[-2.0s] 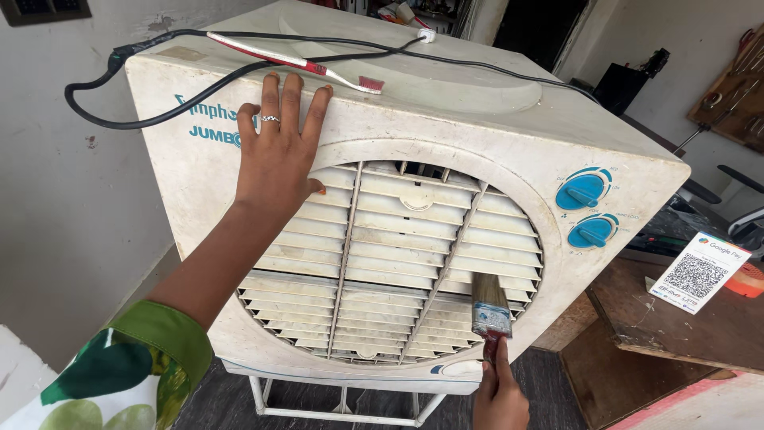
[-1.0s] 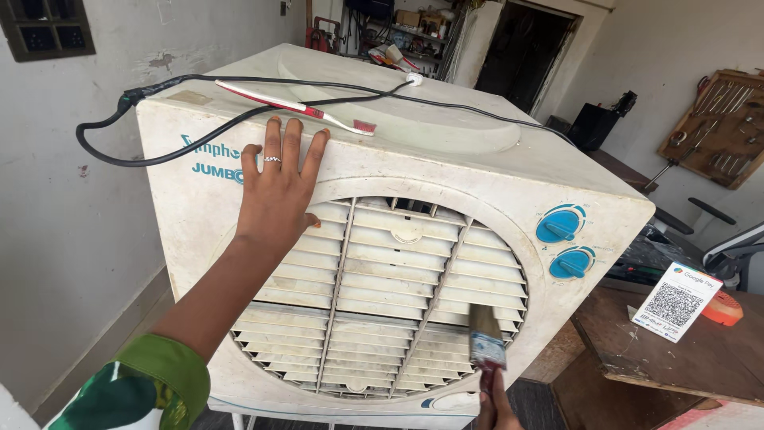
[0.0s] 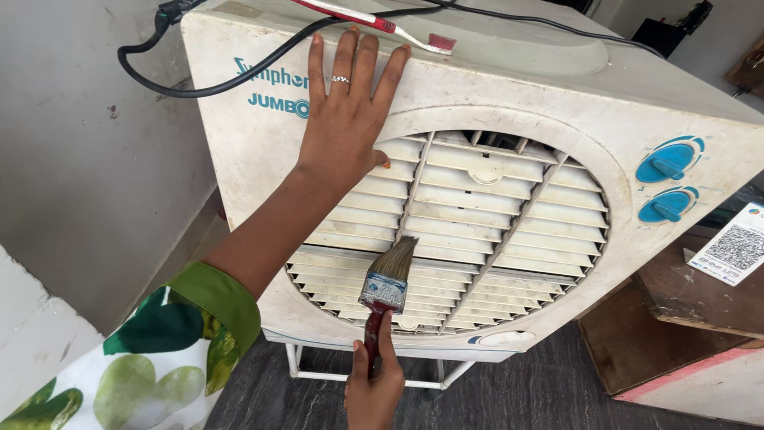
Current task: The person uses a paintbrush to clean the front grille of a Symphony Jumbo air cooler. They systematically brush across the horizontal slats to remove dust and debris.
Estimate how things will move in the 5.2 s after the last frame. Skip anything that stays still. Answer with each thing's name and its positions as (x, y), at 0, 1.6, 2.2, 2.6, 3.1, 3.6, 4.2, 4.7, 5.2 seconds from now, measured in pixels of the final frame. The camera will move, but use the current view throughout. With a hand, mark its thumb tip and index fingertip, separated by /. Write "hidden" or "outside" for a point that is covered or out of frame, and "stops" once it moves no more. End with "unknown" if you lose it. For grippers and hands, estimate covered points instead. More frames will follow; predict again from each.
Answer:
paintbrush with dark red handle: (383, 296) (381, 273) (337, 283) (329, 269) (345, 266) (398, 286) (308, 307) (387, 319) (482, 325)
right hand: (372, 345)/(398, 313) (359, 321)/(379, 291) (349, 312)/(362, 275) (345, 312)/(359, 276) (353, 312)/(365, 278) (377, 330)/(394, 297) (337, 344)/(353, 311) (389, 368)/(402, 335) (454, 356)/(465, 332)

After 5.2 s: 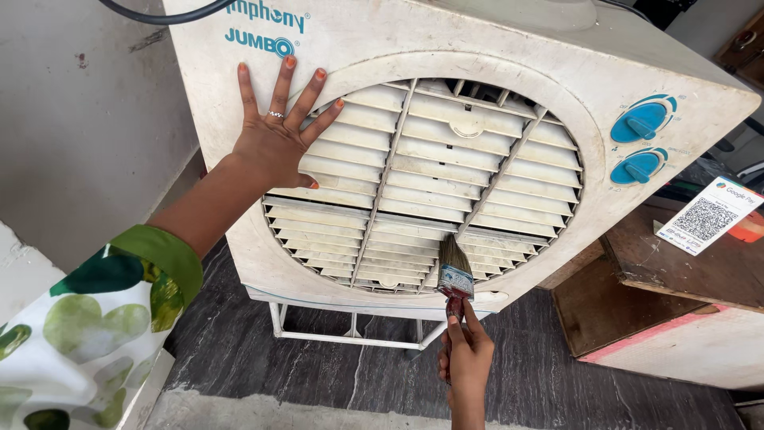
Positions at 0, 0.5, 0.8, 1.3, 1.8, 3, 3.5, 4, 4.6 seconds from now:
paintbrush with dark red handle: (456, 284) (440, 280) (440, 283) (412, 259) (452, 289) (560, 269) (524, 309) (411, 299) (400, 237)
left hand: (317, 188)/(340, 103) (313, 193)/(337, 107) (316, 195)/(340, 107) (320, 196)/(340, 107) (325, 194)/(343, 105) (337, 200)/(341, 97) (326, 200)/(344, 106) (330, 202)/(353, 111) (335, 195)/(339, 116)
right hand: (428, 313)/(440, 291) (425, 321)/(439, 298) (414, 323)/(431, 299) (410, 299)/(425, 278) (458, 331)/(467, 305) (545, 294)/(550, 275) (490, 322)/(500, 312) (397, 346)/(420, 318) (403, 290)/(425, 262)

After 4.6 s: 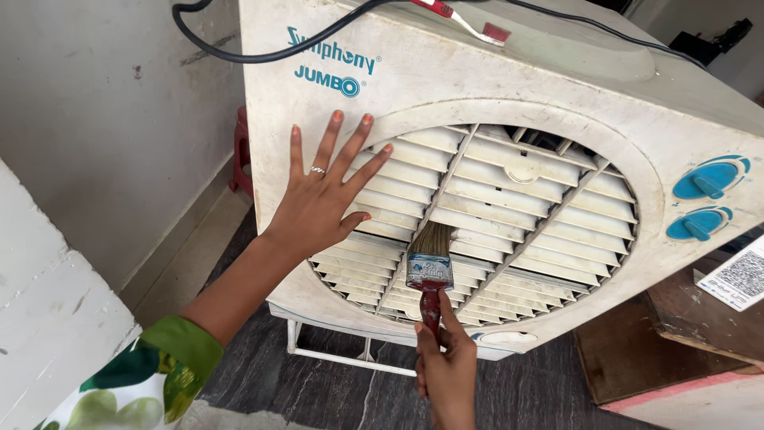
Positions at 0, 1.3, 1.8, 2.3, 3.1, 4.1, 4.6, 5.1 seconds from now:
paintbrush with dark red handle: (430, 274) (422, 298) (353, 238) (348, 276) (332, 282) (358, 299) (344, 332) (318, 276)
left hand: (371, 227)/(385, 152) (391, 270)/(386, 274) (356, 213)/(361, 220) (363, 296)/(354, 281) (335, 307)/(346, 327) (362, 316)/(368, 337) (347, 374)/(356, 378) (310, 312)/(329, 323)
right hand: (430, 331)/(453, 302) (422, 349)/(440, 315) (355, 265)/(362, 245) (358, 237)/(374, 220) (328, 231)/(348, 216) (357, 242)/(379, 221) (347, 343)/(367, 313) (313, 293)/(308, 307)

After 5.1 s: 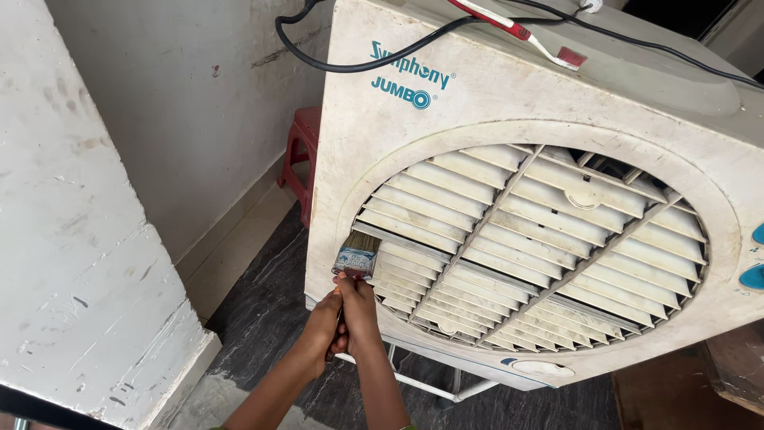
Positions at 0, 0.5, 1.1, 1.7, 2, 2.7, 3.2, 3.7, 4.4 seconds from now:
paintbrush with dark red handle: (355, 265) (344, 293) (394, 297) (371, 272) (359, 276) (384, 301) (382, 309) (406, 310) (405, 294)
left hand: (343, 298)/(359, 311) (341, 323)/(355, 339) (367, 306)/(366, 329) (360, 304)/(373, 319) (357, 307)/(371, 319) (358, 320)/(364, 332) (375, 321)/(371, 320) (392, 307)/(390, 266) (444, 198)/(464, 120)
right hand: (349, 280)/(341, 293) (347, 306)/(342, 320) (373, 291)/(362, 303) (364, 289)/(361, 300) (356, 295)/(354, 307) (379, 312)/(369, 315) (379, 318)/(371, 314) (396, 337)/(407, 325) (395, 324)/(409, 307)

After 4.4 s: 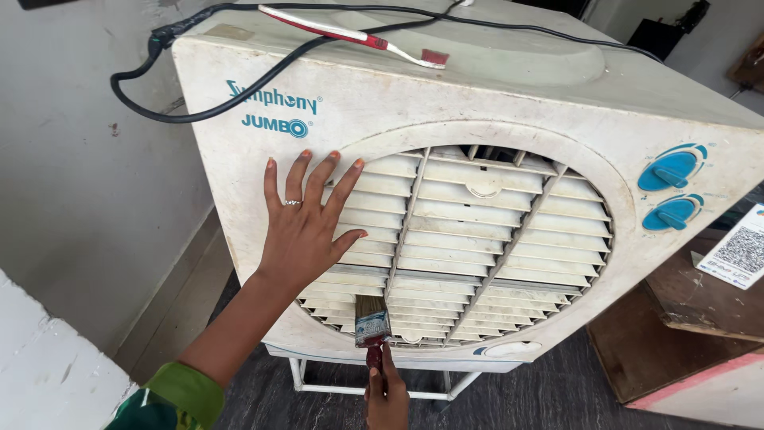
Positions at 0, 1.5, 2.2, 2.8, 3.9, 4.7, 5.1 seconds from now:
paintbrush with dark red handle: (372, 331) (361, 328) (354, 334) (363, 331) (387, 347) (470, 354) (438, 343)
left hand: (369, 234)/(361, 158) (367, 215)/(361, 112) (367, 225)/(366, 119) (365, 279)/(349, 208) (393, 361)/(396, 371) (405, 282)/(394, 233) (405, 199)/(411, 99)
right hand: (369, 366)/(380, 343) (365, 369)/(377, 346) (361, 366)/(370, 343) (350, 363)/(358, 346) (398, 386)/(396, 370) (442, 381)/(451, 362) (430, 374)/(433, 353)

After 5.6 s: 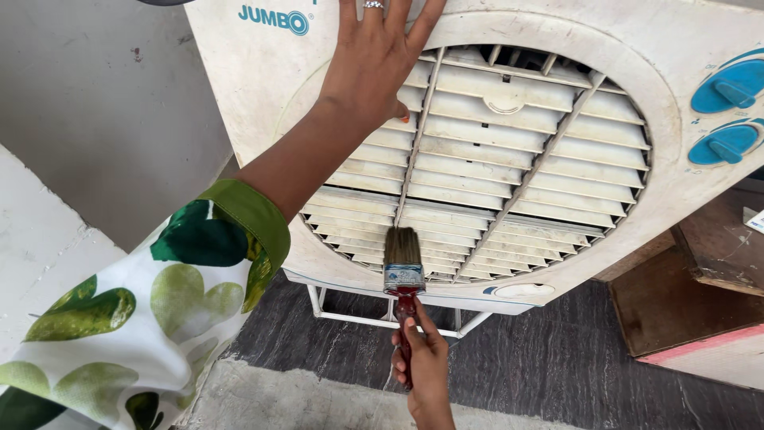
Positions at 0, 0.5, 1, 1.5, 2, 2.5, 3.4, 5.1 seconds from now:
paintbrush with dark red handle: (405, 281) (363, 270) (367, 259) (372, 274) (306, 255) (407, 279) (413, 277) (427, 284)
left hand: (395, 111)/outside (397, 109)/(427, 11) (358, 195)/(394, 115) (333, 134)/(384, 114) (325, 142)/(381, 108) (359, 192)/(383, 111) (361, 196)/(381, 114) (395, 171)/(383, 133)
right hand: (405, 319)/(408, 297) (346, 302)/(362, 285) (346, 289)/(362, 274) (352, 312)/(369, 287) (317, 299)/(331, 269) (412, 320)/(421, 297) (415, 323)/(424, 303) (415, 321)/(430, 301)

